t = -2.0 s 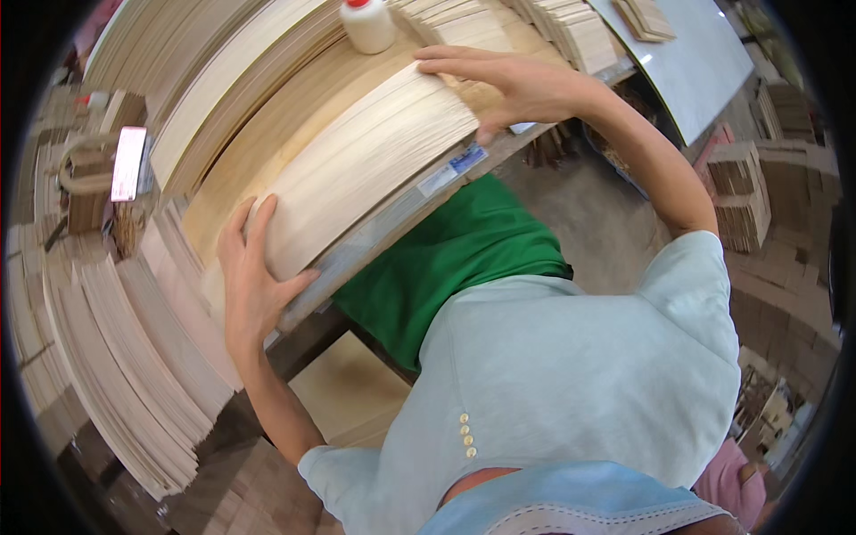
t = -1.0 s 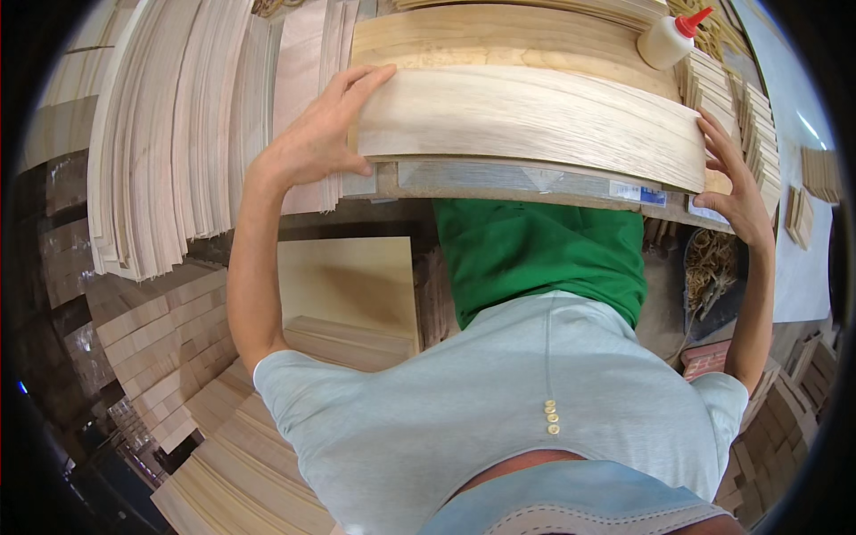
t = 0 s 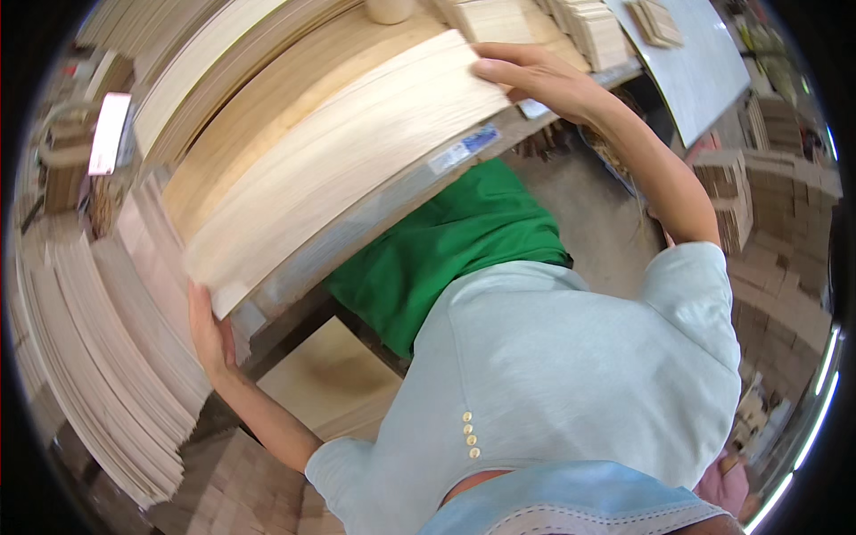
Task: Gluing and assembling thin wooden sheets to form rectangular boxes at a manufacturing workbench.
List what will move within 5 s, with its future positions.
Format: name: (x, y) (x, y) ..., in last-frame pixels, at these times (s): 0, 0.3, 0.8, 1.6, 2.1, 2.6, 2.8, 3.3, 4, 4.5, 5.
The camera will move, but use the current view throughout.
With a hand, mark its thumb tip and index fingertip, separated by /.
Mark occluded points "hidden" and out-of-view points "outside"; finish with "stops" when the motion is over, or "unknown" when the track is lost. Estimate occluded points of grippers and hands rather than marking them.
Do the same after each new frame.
long rectangular wooden box: (345, 163) (348, 155) (354, 168) (355, 180) (315, 117) (320, 125) (321, 125) (320, 123) (302, 134) stops
left hand: (196, 287)/(201, 269) (190, 285)/(205, 266) (199, 296)/(214, 273) (213, 313)/(225, 288) (221, 281)/(160, 222) (234, 269)/(165, 224) (201, 271)/(158, 228) (196, 250)/(167, 218) (201, 328)/(183, 312) (224, 352)/(208, 336) (427, 125)/(340, 49)
right hand: (477, 64)/(470, 55) (480, 60)/(457, 67) (498, 73)/(477, 84) (501, 63)/(476, 87) (473, 73)/outside (462, 93)/outside (476, 94)/outside (467, 93)/outside outside outside (433, 19)/(406, 38)

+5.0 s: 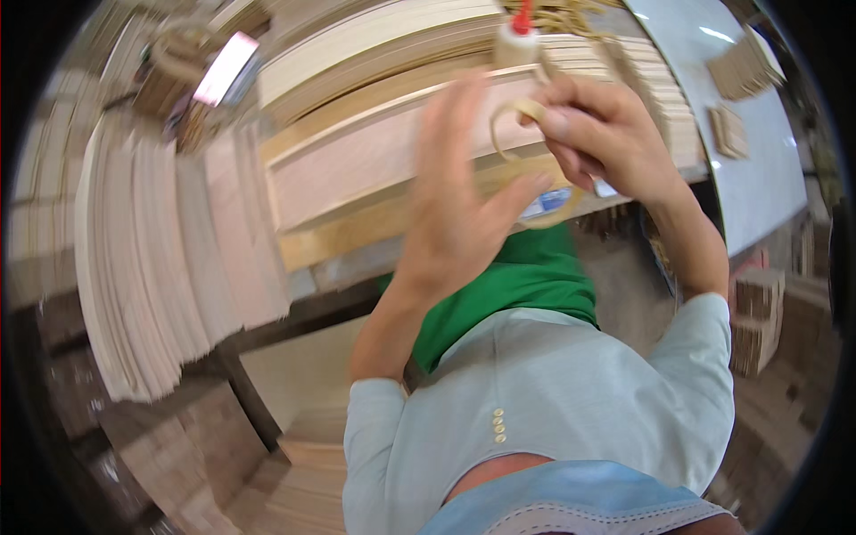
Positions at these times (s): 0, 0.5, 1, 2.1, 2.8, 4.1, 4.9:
long rectangular wooden box: (388, 154) (388, 154) (417, 142) (417, 145) (420, 149) (419, 137) (443, 192)
tan rubber band: (519, 134) (403, 163) (408, 124) (404, 102) hidden hidden (450, 211)
left hand: (524, 177)/(480, 99) (266, 229)/(254, 201) (277, 189)/(272, 163) (277, 175)/(274, 161) (313, 232)/(280, 149) (309, 216)/(271, 150) (250, 265)/(277, 241)
right hand: (551, 104)/(528, 109) (583, 99)/(573, 83) (569, 81)/(550, 64) (553, 69)/(539, 63) (554, 152)/(529, 64) (540, 129)/(540, 61) (595, 128)/(565, 138)

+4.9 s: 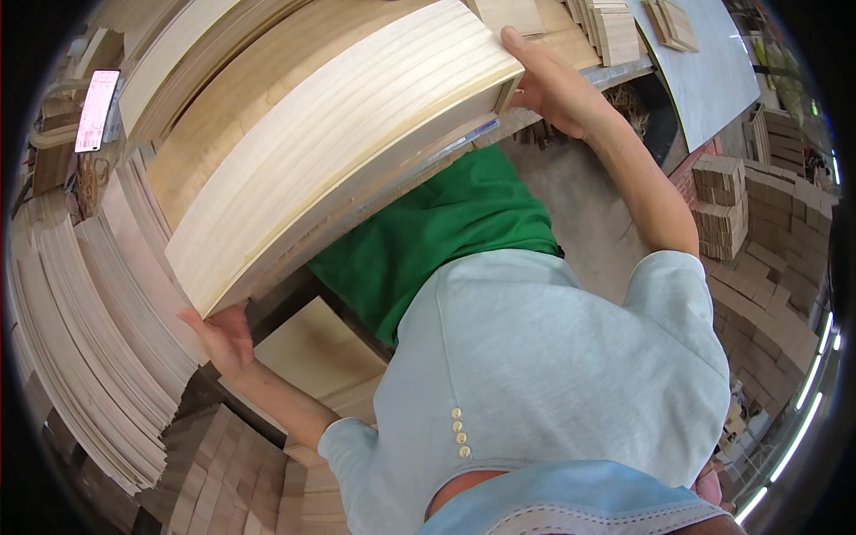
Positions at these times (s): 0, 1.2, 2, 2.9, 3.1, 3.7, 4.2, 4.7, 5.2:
long rectangular wooden box: (341, 154) (311, 126) stops
tan rubber band: hidden hidden hidden (528, 108) (427, 205) (280, 127) (281, 110) (285, 108) (281, 81)
left hand: (175, 313)/(194, 272) (187, 297)/(131, 264) (233, 257)/(177, 222) (492, 138)/(484, 117) (335, 268)/(317, 234) (182, 266)/(163, 236) (183, 248)/(156, 219) (190, 243)/(158, 208) (170, 230)/(159, 211)
right hand: (508, 30)/(473, 51) outside outside (590, 102)/(579, 91) (555, 137)/(533, 105) outside (464, 2)/outside (459, 3)/outside outside

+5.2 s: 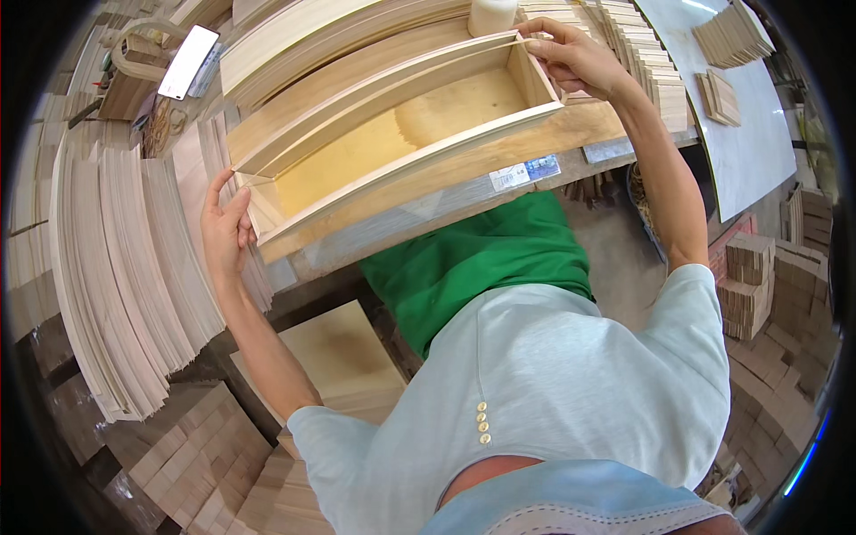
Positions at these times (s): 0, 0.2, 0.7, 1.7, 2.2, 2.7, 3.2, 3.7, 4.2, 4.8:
tan rubber band: (385, 88) (378, 76) (367, 83) (378, 80) (389, 71) (376, 78) hidden hidden hidden hidden
left hand: (244, 189)/(235, 171) (236, 177)/(235, 169) (227, 167)/(236, 168) (224, 171)/(234, 171) (225, 173)/(234, 176) (241, 172)/(241, 169) (250, 178)/(247, 161) (298, 235)/(255, 150) (398, 221)/(372, 134) (395, 186)/(407, 115)
right hand: (526, 42)/(512, 33) (528, 27)/(521, 34) (529, 27)/(519, 35) (507, 50)/(501, 38) (506, 27)/(512, 44) (513, 40)/(512, 47) (517, 50)/(509, 40) (535, 128)/(481, 43) (535, 131)/(488, 49) (484, 134)/(445, 56)

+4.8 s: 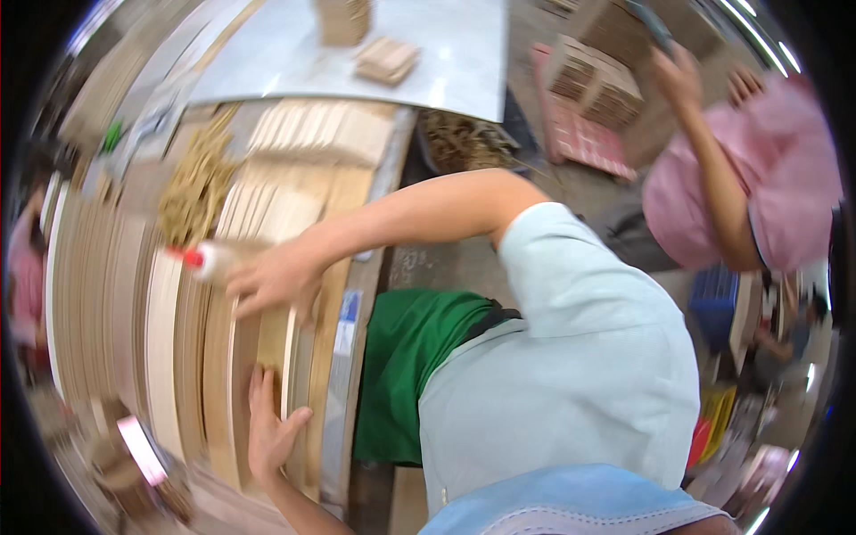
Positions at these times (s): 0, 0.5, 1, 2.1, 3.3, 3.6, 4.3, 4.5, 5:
long rectangular wooden box: (265, 368) (261, 348) (274, 371) (277, 377) (275, 364) (285, 372) stops
left hand: (309, 406)/(268, 359) (315, 382)/(269, 327) (305, 497)/(232, 472) (296, 474)/(225, 451) (277, 441)/(214, 423) (261, 333)/(246, 328) (258, 322)/(252, 326) (261, 334)/(242, 326) (281, 495)/(270, 488)
right hand: (311, 320)/(238, 312) (312, 319)/(236, 300) (332, 273)/(242, 246) (322, 278)/(244, 273) (271, 259)/(242, 238) (266, 254)/(274, 249) (275, 252)/(284, 247) (271, 255)/(276, 250) (308, 251)/(298, 234)

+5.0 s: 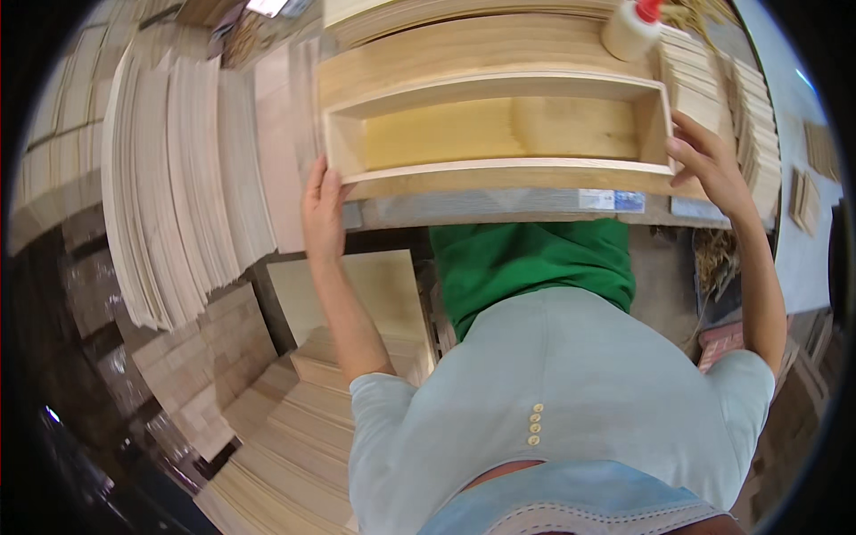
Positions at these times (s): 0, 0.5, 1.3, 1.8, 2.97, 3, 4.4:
long rectangular wooden box: (502, 127) (489, 133) (518, 143) (533, 150) (521, 124) (513, 121) (467, 179)
left hand: (326, 171)/(322, 151) (325, 181)/(333, 160) (649, 118)/(615, 81) (660, 132)/(628, 92) (412, 161)/(385, 86) (394, 160)/(359, 96) (465, 281)/(454, 269)
right hand: (666, 139)/(659, 111) (667, 134)/(659, 112) (645, 176)/(651, 132) (640, 190)/(655, 142) (654, 131)/(662, 75) (650, 127)/(657, 70) (568, 106)/(559, 99)

